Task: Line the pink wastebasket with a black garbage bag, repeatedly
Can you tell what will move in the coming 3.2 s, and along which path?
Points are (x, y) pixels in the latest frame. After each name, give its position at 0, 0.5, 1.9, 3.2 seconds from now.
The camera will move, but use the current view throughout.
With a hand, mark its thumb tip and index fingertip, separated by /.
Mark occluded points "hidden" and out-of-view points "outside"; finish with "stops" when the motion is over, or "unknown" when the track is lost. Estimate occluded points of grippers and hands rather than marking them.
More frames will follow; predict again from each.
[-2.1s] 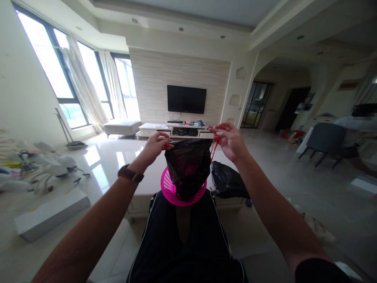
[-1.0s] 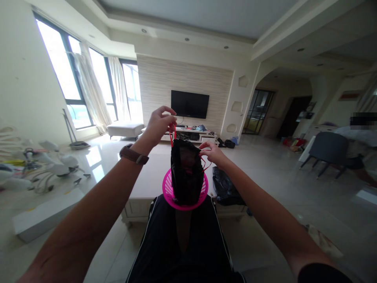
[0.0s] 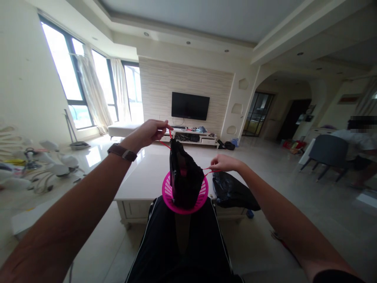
left hand: (170, 122)/(170, 126) (175, 111)/(181, 115) (181, 149)/(180, 117) (191, 127)/(192, 122)
right hand: (209, 169)/(213, 172) (202, 165)/(205, 169) (208, 144)/(211, 134) (200, 120)/(199, 114)

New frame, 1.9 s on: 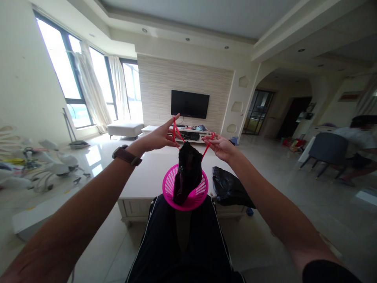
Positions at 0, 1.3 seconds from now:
left hand: (181, 148)/(180, 115) (191, 125)/(192, 121)
right hand: (208, 142)/(211, 133) (200, 118)/(199, 112)

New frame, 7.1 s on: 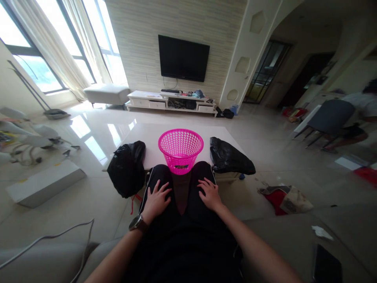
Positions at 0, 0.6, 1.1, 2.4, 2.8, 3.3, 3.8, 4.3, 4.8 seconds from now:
left hand: (169, 198)/(173, 190) (169, 200)/(173, 192) (169, 202)/(172, 194) (169, 202)/(172, 194) (168, 203)/(173, 194) (169, 203)/(172, 194) (168, 203)/(172, 195) (167, 201)/(171, 186) (173, 168)/(171, 151)

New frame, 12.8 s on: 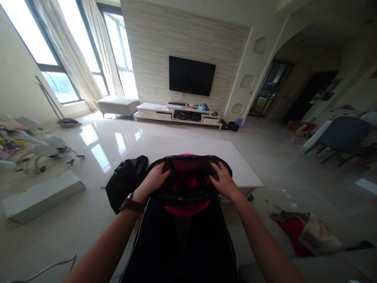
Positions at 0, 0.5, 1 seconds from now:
left hand: (171, 169)/(172, 163) (172, 158)/(175, 159) unknown
right hand: (211, 175)/(209, 162) (201, 163)/(202, 158) (206, 164)/(202, 172)

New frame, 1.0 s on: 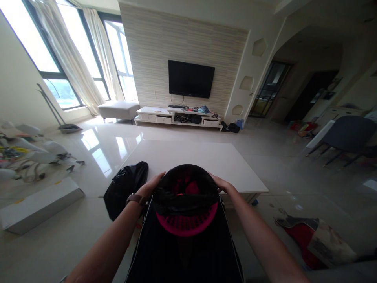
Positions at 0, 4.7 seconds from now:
black drawstring garbage bag: (186, 193) (191, 218)
right hand: (208, 171)/(204, 180) (203, 260)/(199, 257)

